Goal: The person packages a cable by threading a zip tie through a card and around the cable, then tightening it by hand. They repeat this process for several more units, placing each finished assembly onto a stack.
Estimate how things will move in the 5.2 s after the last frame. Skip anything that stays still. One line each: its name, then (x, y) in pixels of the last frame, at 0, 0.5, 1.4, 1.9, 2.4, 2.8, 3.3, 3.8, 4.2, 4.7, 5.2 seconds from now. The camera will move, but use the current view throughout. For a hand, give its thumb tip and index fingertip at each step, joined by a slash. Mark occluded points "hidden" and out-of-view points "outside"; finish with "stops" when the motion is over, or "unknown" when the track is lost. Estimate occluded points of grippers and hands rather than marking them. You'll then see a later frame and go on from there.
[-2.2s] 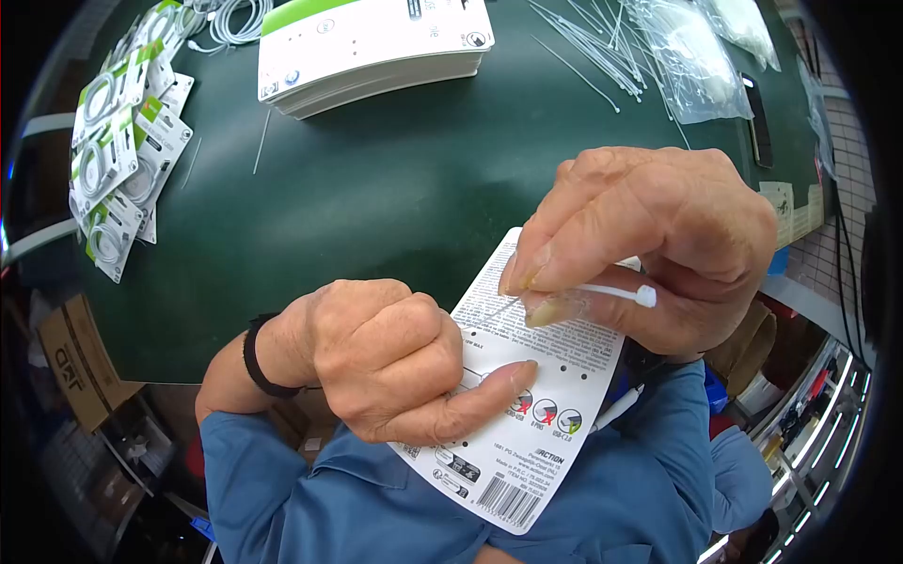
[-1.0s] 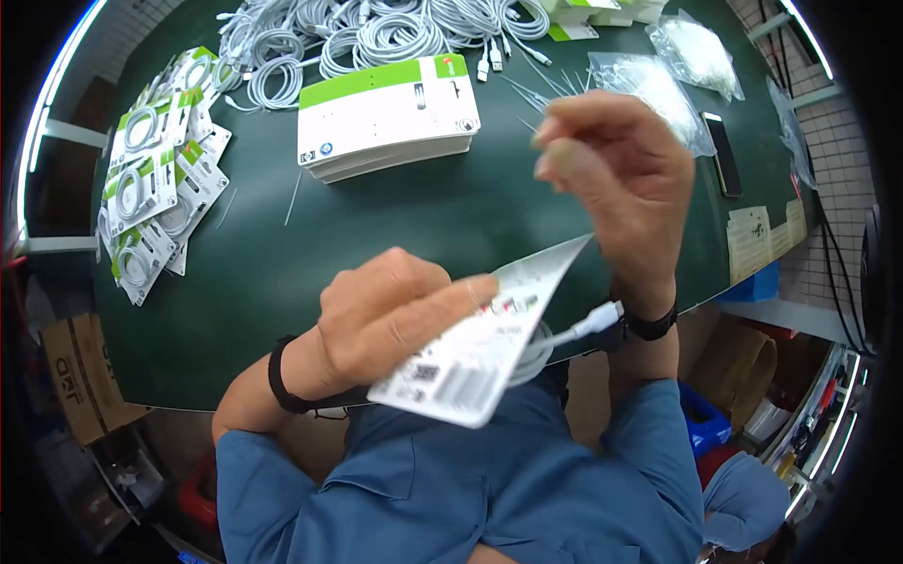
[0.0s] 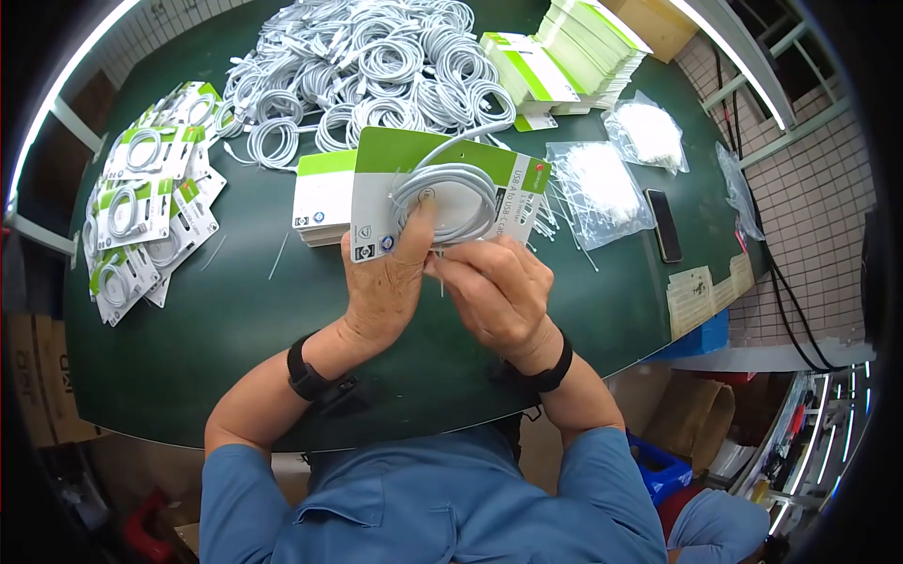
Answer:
green and white card with coiled cable: (444, 193) (443, 199) (453, 201) (446, 195) (450, 203) (457, 207) (455, 203) (456, 202) (455, 202) (463, 212) (460, 204)
white zip tie: (440, 279) (448, 285) (447, 293) (439, 303) (461, 279) (484, 219) (459, 259) (461, 275) (461, 276) (454, 269) (456, 269)
left hand: (423, 247)/(430, 195) (419, 249)/(429, 201) (441, 228)/(438, 201) (431, 216)/(428, 194) (426, 222)/(419, 193) (444, 228)/(447, 201) (436, 228)/(436, 201) (440, 230)/(441, 199) (440, 229)/(438, 199) (451, 243)/(453, 232) (447, 238)/(458, 228)
right hand: (443, 270)/(442, 265) (446, 256)/(448, 249) (448, 272)/(449, 258) (437, 299)/(442, 286) (451, 271)/(461, 267) (480, 234)/(483, 219) (465, 277)/(453, 265) (467, 270)/(467, 266) (467, 267)/(469, 264) (468, 259)/(461, 259) (463, 254)/(460, 243)

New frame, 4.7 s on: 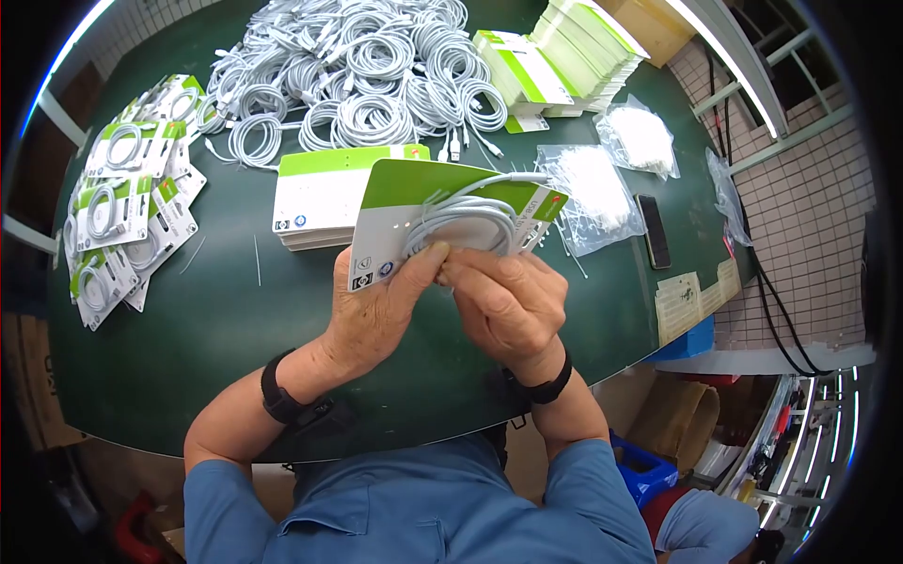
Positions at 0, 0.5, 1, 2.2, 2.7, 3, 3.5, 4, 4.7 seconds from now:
green and white card with coiled cable: (454, 220) (451, 212) (476, 240) (487, 268) (482, 273) (473, 270) (421, 287) (394, 292) (387, 321)
white zip tie: (443, 281) (445, 281) (452, 303) (439, 305) hidden hidden hidden hidden (381, 289)
left hand: (440, 254)/(443, 242) (437, 248)/(448, 237) (453, 264)/(457, 232) (468, 287)/(462, 248) (471, 304)/(461, 251) (463, 297)/(452, 245) (413, 314)/(403, 272) (334, 318)/(303, 266) (364, 323)/(370, 303)
right hand: (458, 269)/(452, 271) (453, 264)/(451, 254) (550, 263)/(546, 230) (467, 308)/(455, 264) (504, 249)/(476, 233) (511, 238)/(502, 241) (487, 248)/(483, 255) (444, 290)/(453, 272) (414, 318)/(415, 294)

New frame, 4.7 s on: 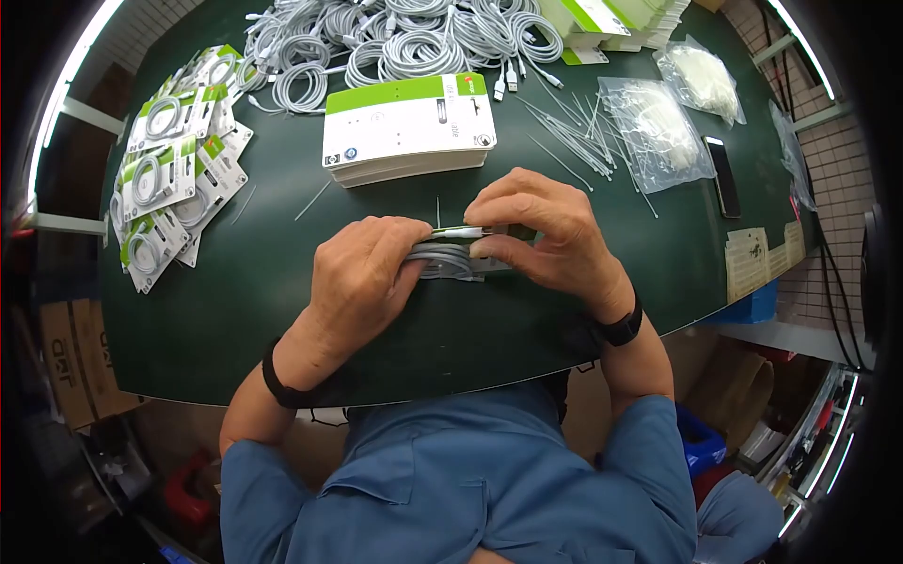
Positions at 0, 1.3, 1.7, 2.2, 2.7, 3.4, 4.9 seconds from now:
green and white card with coiled cable: (444, 250) (448, 240) (473, 241) (485, 247) (506, 263) (519, 267) (518, 269)
white zip tie: (437, 216) (442, 206) (460, 207) (472, 209) (496, 225) (514, 229) hidden
white zip tie: (562, 162) (562, 162) (562, 162) (553, 151) (553, 154) (538, 183) (506, 250)
left hand: (420, 255)/(425, 231) (420, 254)/(425, 240) (429, 254)/(436, 243) (446, 255)/(452, 244) (465, 269)/(472, 261) (474, 273)/(488, 269) (482, 270)/(482, 268)
right hand: (473, 247)/(474, 218) (472, 244)/(484, 227) (569, 155)/(574, 148) (552, 163)/(559, 161) (553, 158)/(538, 147) (527, 166)/(523, 171) (496, 231)/(494, 231)

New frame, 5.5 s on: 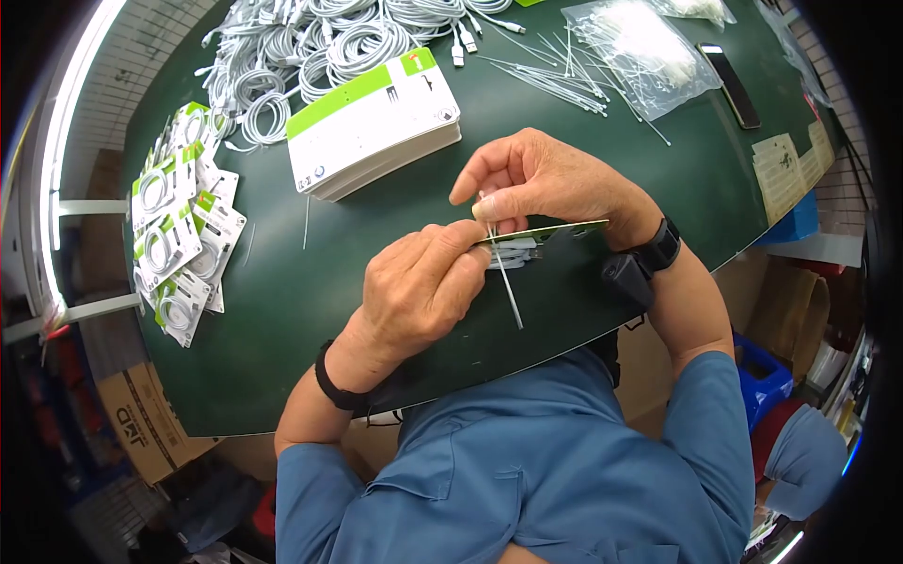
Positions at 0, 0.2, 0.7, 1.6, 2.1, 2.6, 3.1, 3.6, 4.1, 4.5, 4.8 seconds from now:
green and white card with coiled cable: (511, 247) (511, 250) (505, 247) (463, 246) (466, 251) (473, 258) (476, 261) stops
white zip tie: (499, 261) (505, 278) (509, 255) (450, 211) (447, 207) (449, 201) (446, 204) (446, 202) (446, 196) (438, 195) (447, 190)
left hand: (473, 256)/(474, 254) (474, 257)/(471, 261) (469, 257)/(469, 255) (436, 234)/(435, 218) (434, 232)/(438, 213) (440, 239)/(440, 228) (443, 243)/(442, 233) (446, 245)/(448, 234) (448, 246)/(450, 236) (449, 245)/(451, 237) (453, 240)/(455, 229)
right hand: (476, 207)/(466, 214) (479, 212)/(469, 221) (474, 224)/(455, 216) (467, 232)/(442, 207) (466, 211)/(442, 201) (455, 211)/(456, 199) (449, 200)/(448, 196) (448, 196)/(450, 192) (446, 192)/(448, 187) (449, 195)/(448, 187) (449, 202)/(430, 188)

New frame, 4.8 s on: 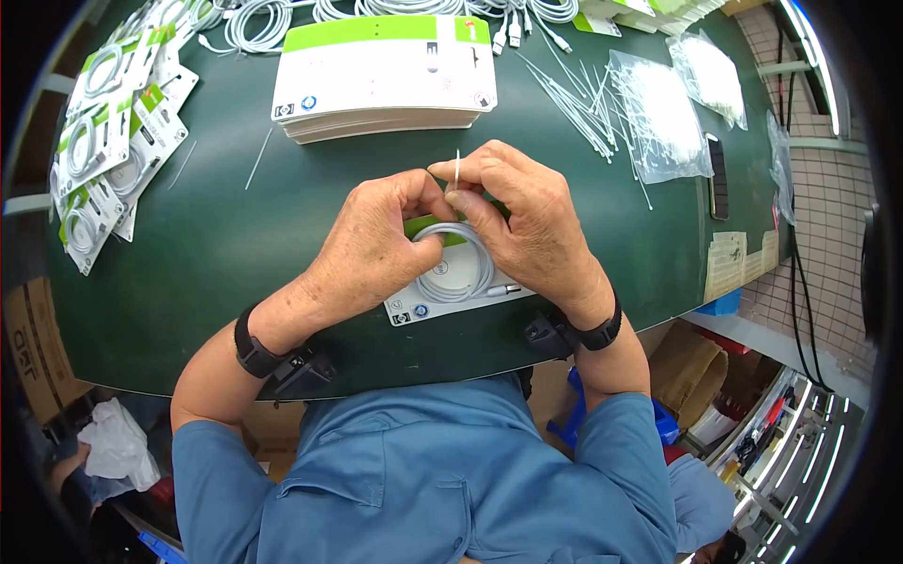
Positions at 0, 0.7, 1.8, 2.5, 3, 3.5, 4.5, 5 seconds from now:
green and white card with coiled cable: (460, 264) (464, 248) (454, 232) (451, 236) (447, 242) (492, 248) (459, 293) (474, 276)
white zip tie: (457, 180) (465, 250) (460, 216) (455, 216) (444, 213) hidden hidden (457, 213)
left hand: (434, 234)/(440, 223) (430, 226)/(458, 204) (411, 213)/(446, 184) (409, 220)/(445, 193) (425, 219)/(449, 189) (411, 239)/(452, 205) (434, 262)/(470, 236) (434, 283)/(481, 255)
right hand: (453, 194)/(442, 173) (476, 263)/(448, 245) (471, 239)/(478, 249) (465, 238)/(468, 243) (470, 241)/(454, 235) (591, 149)/(584, 134) (476, 197)/(481, 169) (476, 192)/(473, 191)

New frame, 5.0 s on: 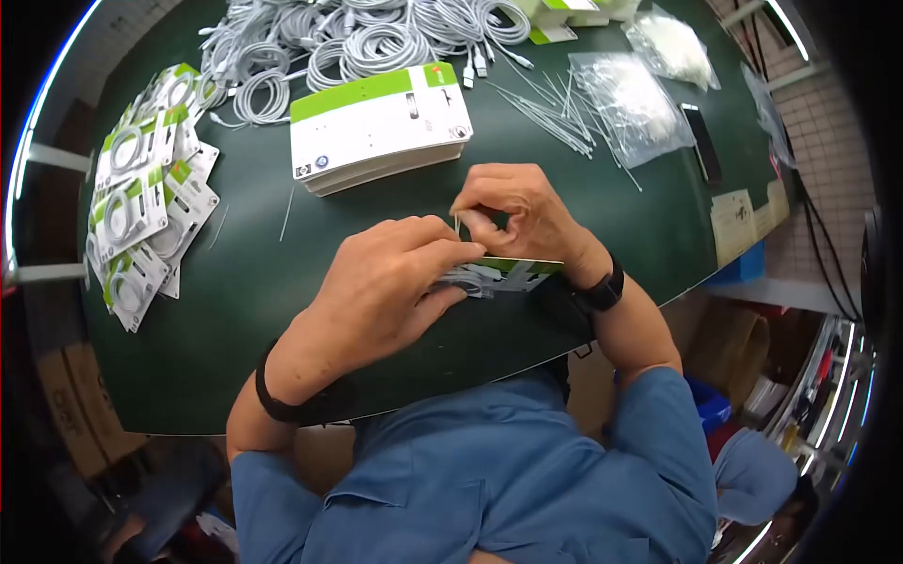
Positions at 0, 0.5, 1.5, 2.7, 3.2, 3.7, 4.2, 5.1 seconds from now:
green and white card with coiled cable: (477, 276) (476, 271) (445, 229) (451, 227) (491, 262) (471, 217) (445, 190) (444, 200)
white zip tie: hidden hidden hidden hidden (471, 198) (443, 177) hidden hidden
white zip tie: (457, 230) (452, 228) (414, 192) (425, 181) (477, 207) (427, 172) hidden hidden
left hand: (446, 289)/(478, 257) (446, 272)/(457, 262) (424, 245)/(421, 241) (428, 239)/(427, 203) (466, 275)/(478, 254) (445, 236)/(453, 199) (417, 208)/(407, 163) (430, 207)/(421, 159)
right hand: (469, 210)/(466, 209) (475, 211)/(471, 213) (481, 218)/(483, 205) (478, 213)/(469, 189) (469, 239)/(465, 240) (514, 148)/(510, 153) (456, 204)/(454, 186) (485, 183)/(495, 155)

